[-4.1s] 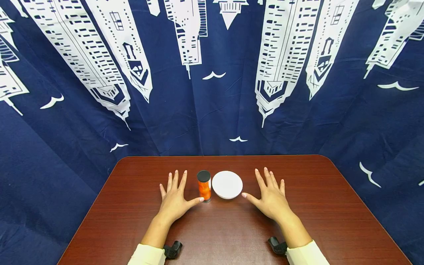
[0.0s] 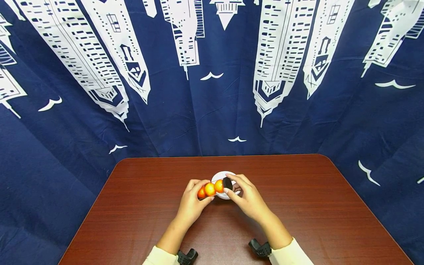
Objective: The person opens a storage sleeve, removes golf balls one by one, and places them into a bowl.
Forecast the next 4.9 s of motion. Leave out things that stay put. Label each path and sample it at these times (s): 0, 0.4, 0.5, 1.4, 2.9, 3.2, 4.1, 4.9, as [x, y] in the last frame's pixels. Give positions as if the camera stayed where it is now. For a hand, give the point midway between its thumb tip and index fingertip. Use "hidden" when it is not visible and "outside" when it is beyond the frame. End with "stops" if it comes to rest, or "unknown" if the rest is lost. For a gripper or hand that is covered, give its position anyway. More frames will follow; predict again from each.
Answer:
clear plastic tube: [213, 188] [213, 189] [214, 189] [215, 192] [208, 186] [205, 184] [201, 182] [199, 182]
black round cap: [227, 184] [227, 185] [228, 185] [229, 189] [240, 178] [245, 178] [249, 191] [249, 193]
orange golf ball: [219, 186] [219, 187] [220, 187] [221, 190] [214, 181] [210, 178] [205, 176] [203, 175]
orange golf ball: [210, 189] [210, 189] [210, 189] [211, 193] [206, 188] [203, 186] [199, 184] [198, 184]
orange golf ball: [201, 194] [202, 194] [202, 194] [202, 197] [198, 193] [196, 192] [194, 191] [193, 190]
left hand: [216, 190] [216, 190] [216, 190] [218, 193] [214, 188] [211, 186] [207, 183] [206, 182]
right hand: [229, 183] [228, 185] [229, 185] [231, 187] [242, 178] [248, 177] [251, 190] [251, 192]

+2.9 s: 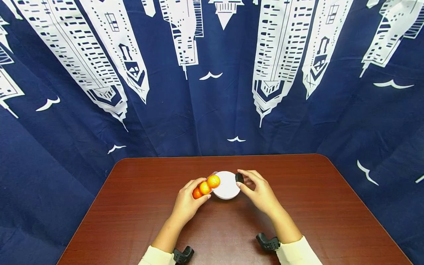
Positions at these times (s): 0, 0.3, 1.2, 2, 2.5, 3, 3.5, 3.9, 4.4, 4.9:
clear plastic tube: [207, 186] [204, 184] [200, 182] [198, 182] [199, 181] [198, 181] [200, 179] [203, 180] [207, 182] [209, 185]
black round cap: [239, 178] [244, 178] [249, 191] [248, 192] [248, 192] [247, 194] [247, 194] [247, 194] hidden hidden
orange golf ball: [213, 181] [209, 178] [204, 176] [202, 175] [202, 175] [201, 175] [203, 174] [208, 176] [213, 180] [217, 185]
orange golf ball: [205, 188] [202, 186] [198, 184] [197, 184] [197, 184] [197, 183] [197, 182] [199, 183] [202, 183] [205, 186]
orange golf ball: [197, 193] [195, 192] [193, 191] [192, 190] [191, 190] [191, 190] [191, 188] [192, 188] [195, 188] [195, 184]
left hand: [213, 188] [210, 186] [206, 183] [205, 182] [205, 182] [204, 181] [206, 180] [208, 181] [210, 183] [212, 185]
right hand: [241, 177] [247, 176] [250, 190] [251, 192] [250, 191] [252, 181] [250, 174] [247, 177] [238, 182] [232, 185]

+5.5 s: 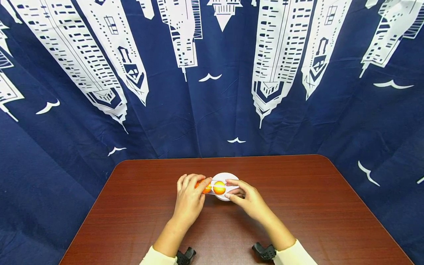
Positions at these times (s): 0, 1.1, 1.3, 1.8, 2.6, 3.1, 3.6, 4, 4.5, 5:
clear plastic tube: [209, 187] [210, 188] [210, 187] [208, 187] [204, 182] stops
orange golf ball: [219, 188] [226, 188] [227, 188] [228, 184] [228, 184] [224, 185] stops
orange golf ball: [207, 188] [213, 188] [210, 188] [204, 188] [200, 185] stops
orange golf ball: [198, 184] [200, 185] [198, 185] [196, 187] [193, 190] stops

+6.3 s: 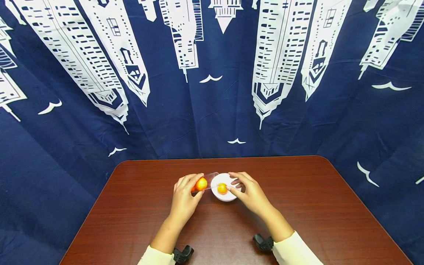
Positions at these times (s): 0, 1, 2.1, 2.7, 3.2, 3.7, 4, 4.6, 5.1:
orange golf ball: [201, 184] [205, 187] [209, 188] [223, 189] [224, 189] [226, 187] [228, 184] [234, 181] [233, 183]
orange golf ball: [193, 188] hidden [198, 185] [211, 188] [211, 187] [208, 186] [206, 184] [193, 188] [191, 187]
right hand: [232, 182] [229, 187] [229, 190] [229, 190] [229, 189] [231, 188] [234, 186] [238, 183] [238, 184]

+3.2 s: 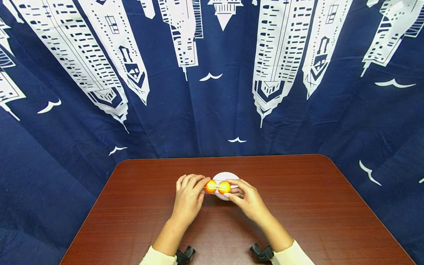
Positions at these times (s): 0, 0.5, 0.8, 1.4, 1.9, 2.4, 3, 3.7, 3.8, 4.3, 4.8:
clear plastic tube: [209, 186] [207, 185] [206, 184] [203, 182] stops
orange golf ball: [224, 188] [226, 186] [228, 184] [234, 180] [234, 182] [233, 185] [232, 187] stops
orange golf ball: [211, 186] [208, 185] [207, 183] [193, 187] stops
right hand: [230, 189] [231, 187] [234, 185] [239, 182] [239, 183] [238, 185] [237, 188] [237, 186] [236, 185] [235, 181] [237, 180]

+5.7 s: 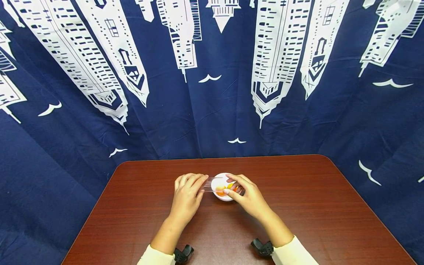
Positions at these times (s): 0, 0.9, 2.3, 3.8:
clear plastic tube: [207, 185] [209, 184] [209, 185] [199, 184]

